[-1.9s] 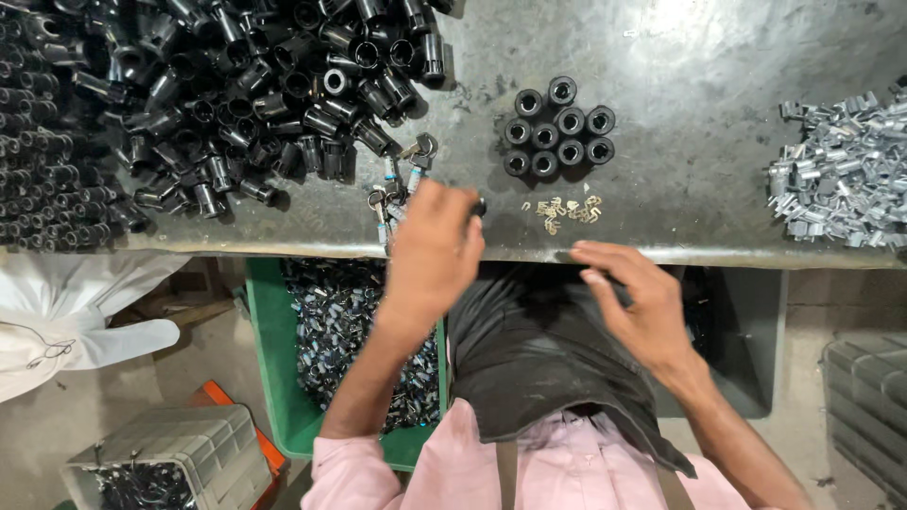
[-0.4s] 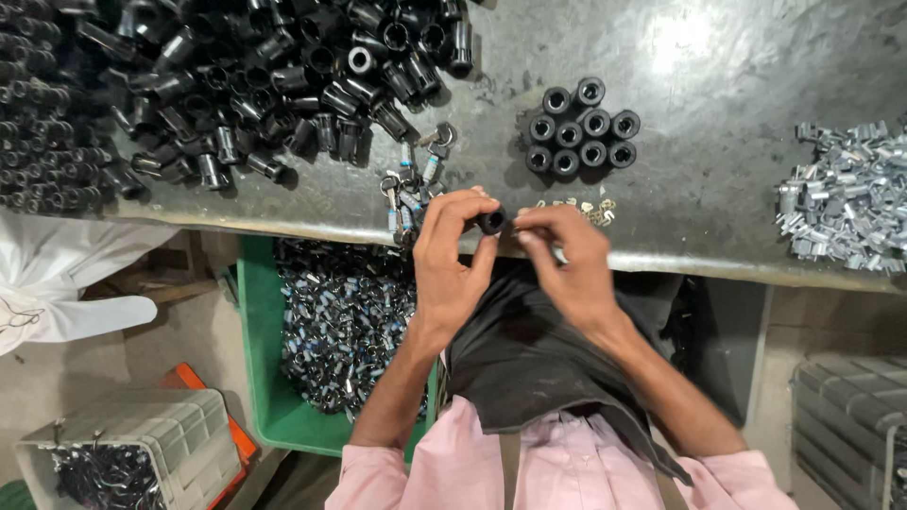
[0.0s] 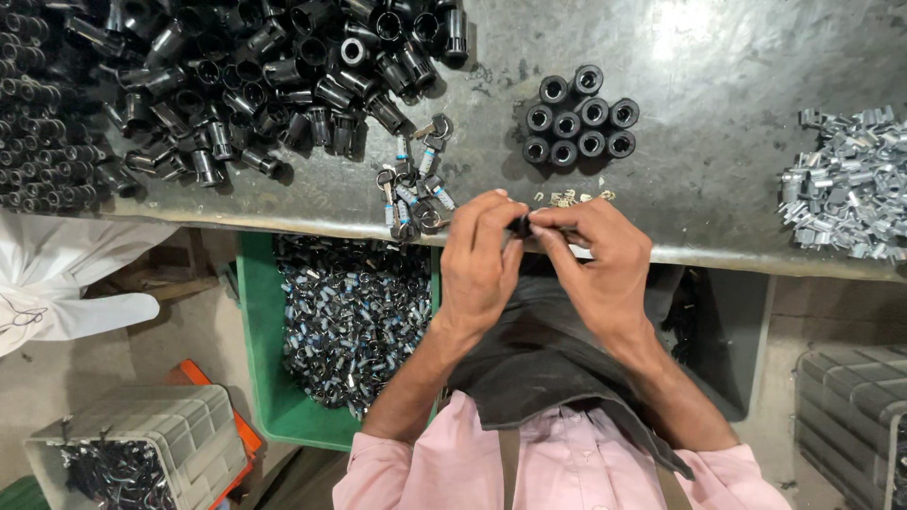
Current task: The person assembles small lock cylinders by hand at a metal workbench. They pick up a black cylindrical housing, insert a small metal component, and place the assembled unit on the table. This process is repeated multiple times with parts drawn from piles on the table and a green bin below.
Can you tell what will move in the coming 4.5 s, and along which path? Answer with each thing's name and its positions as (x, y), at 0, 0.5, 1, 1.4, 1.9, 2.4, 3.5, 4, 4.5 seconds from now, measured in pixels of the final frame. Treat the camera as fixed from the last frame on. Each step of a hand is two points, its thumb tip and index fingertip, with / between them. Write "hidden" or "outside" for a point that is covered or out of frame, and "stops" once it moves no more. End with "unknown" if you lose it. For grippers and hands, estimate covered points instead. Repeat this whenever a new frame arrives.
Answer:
black cylindrical housing: (520, 225) (509, 143) (556, 114) stops
black cylindrical housing: hidden hidden hidden (506, 73) (576, 207) (553, 198) (533, 97) stops
black cylindrical housing: (455, 34) (455, 34) (455, 34) (455, 34) (455, 34) (455, 34) (510, 138) (547, 213) (547, 234)
thin metal push tool: (574, 238) hidden hidden hidden hidden hidden (766, 166) (610, 234) (575, 236)
small silver metal insert: hidden hidden hidden hidden hidden hidden (721, 152) (560, 214) (552, 229)
left hand: (512, 235)/(513, 208) (509, 167)/(502, 131) outside (506, 93)/(503, 61) (565, 217)/(575, 184) (550, 199)/(551, 162) (501, 162)/(502, 122) (538, 229)/(545, 190) (534, 254)/(542, 215)
right hand: (543, 231)/(539, 212) (722, 170)/(716, 153) (807, 124)/(828, 127) (757, 142)/(766, 132) (603, 213)/(607, 195) (598, 246)/(598, 207) (724, 149)/(731, 145) (574, 217)/(570, 199) (554, 275)/(550, 235)

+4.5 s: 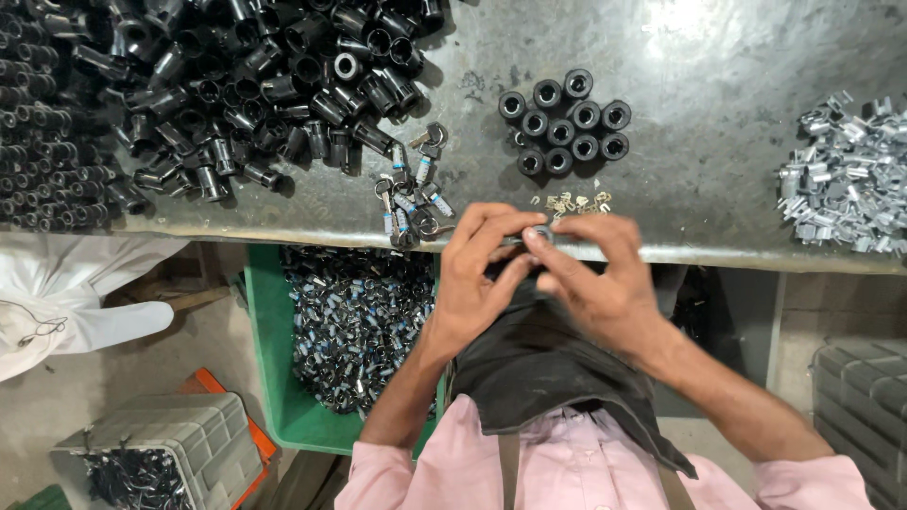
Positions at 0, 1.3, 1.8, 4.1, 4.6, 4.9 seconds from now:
black cylindrical housing: (536, 238) (515, 118) stops
black cylindrical housing: hidden hidden (490, 201) (531, 143) stops
black cylindrical housing: hidden hidden hidden (516, 0) (577, 187) (559, 217)
left hand: (526, 257)/(531, 219) outside (492, 218)/(483, 182) outside (566, 199)/(578, 155) (557, 228)/(549, 200)
right hand: (545, 278)/(538, 240) (473, 206)/(536, 140) (501, 243)/(489, 223) (778, 99)/(785, 85) (603, 196)/(603, 179) (577, 224)/(578, 202)

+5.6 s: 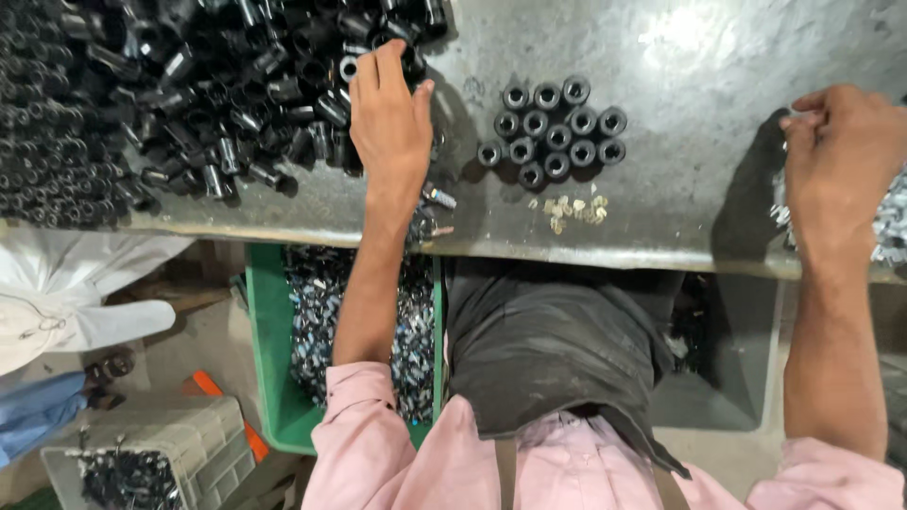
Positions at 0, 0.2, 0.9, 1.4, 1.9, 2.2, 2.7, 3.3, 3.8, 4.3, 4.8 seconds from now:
black cylindrical housing: (411, 64) (414, 64) (525, 228) (524, 235) (518, 240) (501, 170) (510, 171) stops
black cylindrical housing: hidden hidden (429, 66) (429, 66) (429, 66) (429, 66) (429, 66) (465, 142) (551, 212) (555, 235) (552, 234)
thin metal push tool: hidden hidden (615, 245) (587, 251) hidden hidden hidden hidden hidden hidden (618, 256)
small silver metal insert: hidden hidden (558, 212) (544, 241) hidden hidden hidden hidden hidden hidden hidden
small silver metal insert: hidden hidden hidden hidden hidden hidden hidden hidden (614, 202) (592, 229) (563, 235)
left hand: (428, 93)/(405, 58) (426, 77)/(406, 51) (533, 243)/(526, 209) (527, 250)/(526, 205) (526, 248)/(511, 225) (509, 194)/(475, 166) (477, 186)/(460, 142) (454, 156)/(439, 144) (550, 221)/(541, 192) (568, 242)/(549, 210) (547, 237)/(539, 217)
right hand: (796, 140)/(802, 131) (808, 122)/(821, 105) (571, 224)/(572, 206) (552, 239)/(552, 224) (523, 279)/(530, 242) (541, 291)/(551, 238) (643, 221)/(650, 195) (807, 132)/(822, 122) (628, 206)/(632, 186) (601, 234)/(603, 215) (578, 241)/(575, 222)

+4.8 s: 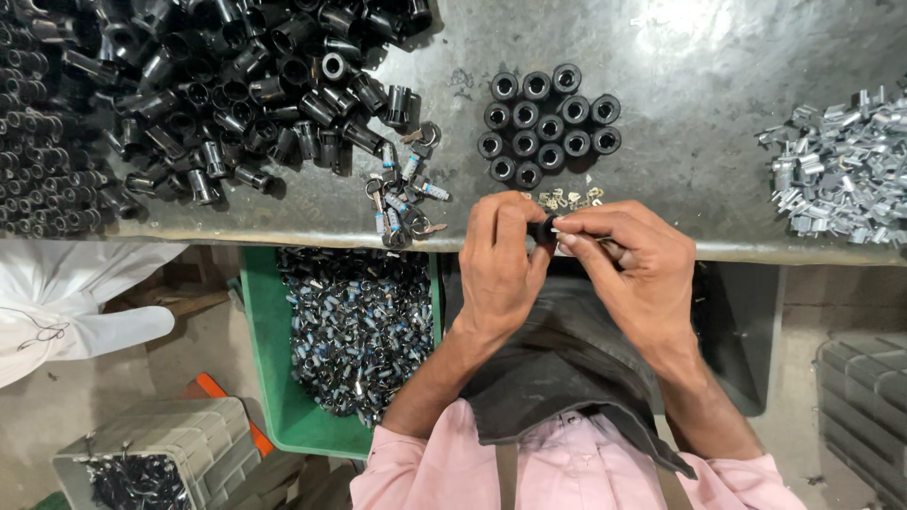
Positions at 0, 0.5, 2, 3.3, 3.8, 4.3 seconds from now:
black cylindrical housing: (546, 231) (542, 256) (473, 123) stops
black cylindrical housing: hidden hidden (535, 207) (447, 100) (483, 91) (483, 91)
small silver metal insert: hidden hidden hidden hidden (794, 109) (569, 203)
left hand: (541, 233)/(532, 213) (532, 262)/(525, 241) (524, 230)/(531, 192) (456, 115)/(448, 74) outside (562, 188)/(552, 158)
right hand: (572, 236)/(569, 217) (552, 258)/(560, 240) (594, 216)/(592, 201) (779, 167)/(786, 141) (800, 120)/(796, 112) (586, 207)/(587, 193)

